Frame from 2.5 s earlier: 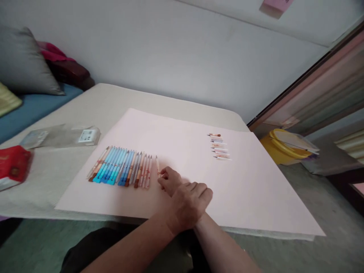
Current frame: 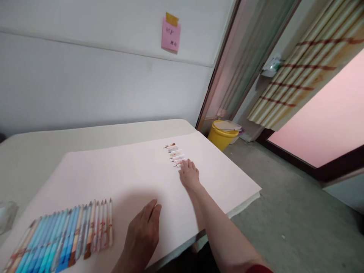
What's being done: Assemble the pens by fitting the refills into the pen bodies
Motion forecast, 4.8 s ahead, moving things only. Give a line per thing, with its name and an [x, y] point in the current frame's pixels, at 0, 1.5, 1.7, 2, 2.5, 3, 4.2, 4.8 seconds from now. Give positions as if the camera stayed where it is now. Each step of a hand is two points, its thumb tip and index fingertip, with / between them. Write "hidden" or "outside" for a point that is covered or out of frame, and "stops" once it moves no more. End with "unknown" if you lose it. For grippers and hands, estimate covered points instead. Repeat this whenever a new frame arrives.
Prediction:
white pen refill: [179, 166] [152, 193] [152, 193] [149, 193] [152, 193] [139, 199] [130, 202] [133, 201]
peach pen grip section: hidden hidden hidden [148, 195] [136, 199] [124, 199] [119, 197] [131, 198]
left hand: [154, 214]/[161, 206] [142, 206]/[139, 202] [143, 206]/[141, 203] [144, 204]/[142, 201] [136, 200]/[135, 197] [123, 199]/[121, 198] [121, 195]/[121, 193] [134, 196]/[135, 195]
right hand: [183, 170]/[184, 161] [160, 194]/[157, 192] [161, 194]/[159, 194] [155, 196]/[155, 195] [161, 191]/[160, 192] [151, 200]/[150, 201] [151, 202]/[148, 204] [148, 203]/[147, 207]

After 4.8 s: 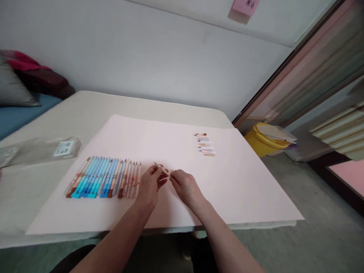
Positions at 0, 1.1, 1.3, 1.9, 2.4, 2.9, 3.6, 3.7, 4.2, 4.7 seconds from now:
white pen refill: [163, 171] [161, 171] [161, 171] [158, 168] [154, 167] [155, 166] hidden hidden hidden hidden
peach pen grip section: [159, 167] [155, 166] [155, 166] [151, 165] [147, 164] [146, 162] [155, 165] [155, 165] [156, 164] [151, 165]
peach patterned pen barrel: [209, 155] [212, 158] [212, 159] [204, 163] [170, 175] [174, 176] [169, 175] [169, 175] [169, 175] [165, 173]
left hand: [163, 167]/[163, 167] [156, 167]/[156, 167] [156, 167]/[156, 167] [154, 166]/[153, 166] [151, 163]/[150, 164] [151, 161]/[150, 163] [159, 164]/[158, 166] [159, 164]/[159, 166] [160, 164]/[161, 166] [157, 164]/[156, 166]
right hand: [172, 178]/[170, 180] [206, 160]/[206, 155] [216, 160]/[215, 158] [207, 164]/[206, 167] [175, 178]/[176, 181] [178, 178]/[178, 181] [174, 178]/[174, 181] [174, 178]/[173, 180] [172, 177]/[174, 180] [170, 178]/[168, 177]

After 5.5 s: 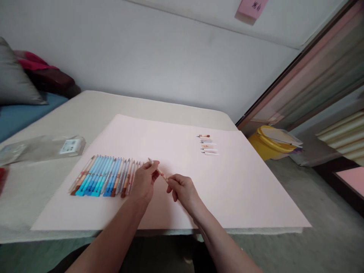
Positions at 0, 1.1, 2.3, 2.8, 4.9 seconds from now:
peach pen grip section: [152, 163] [155, 164] [154, 163] [155, 163] [146, 169]
left hand: [160, 161]/[158, 164] [156, 161]/[153, 156] stops

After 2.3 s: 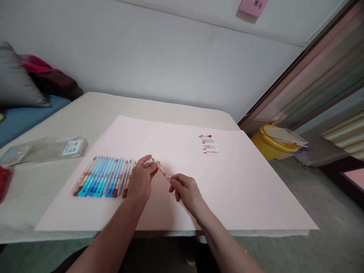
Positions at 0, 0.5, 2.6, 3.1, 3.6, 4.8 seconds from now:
peach pen grip section: [156, 163] [156, 164] [147, 169] stops
peach patterned pen barrel: [167, 175] [168, 177] hidden [147, 187] stops

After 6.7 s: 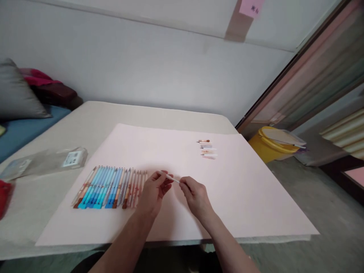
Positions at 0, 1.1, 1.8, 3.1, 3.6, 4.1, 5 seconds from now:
pink pen grip section: [167, 176] [157, 173] [148, 170] [155, 171] [166, 177] [158, 171] [155, 173]
white pen refill: [175, 180] [163, 176] [159, 173] hidden hidden hidden hidden
pink patterned pen barrel: [210, 158] [209, 159] [177, 175] [172, 182] [181, 192] [170, 181] [167, 182]
left hand: [166, 173]/[166, 173] [160, 173]/[159, 172] [152, 170]/[151, 169] [160, 171]/[161, 172] [169, 177]/[170, 178] [162, 172]/[163, 173] [158, 170]/[157, 167]
right hand: [182, 183]/[179, 185] [211, 162]/[211, 158] [183, 176]/[179, 174] [178, 185]/[177, 189] [182, 176]/[182, 184] [175, 184]/[173, 188] [172, 184]/[170, 188]

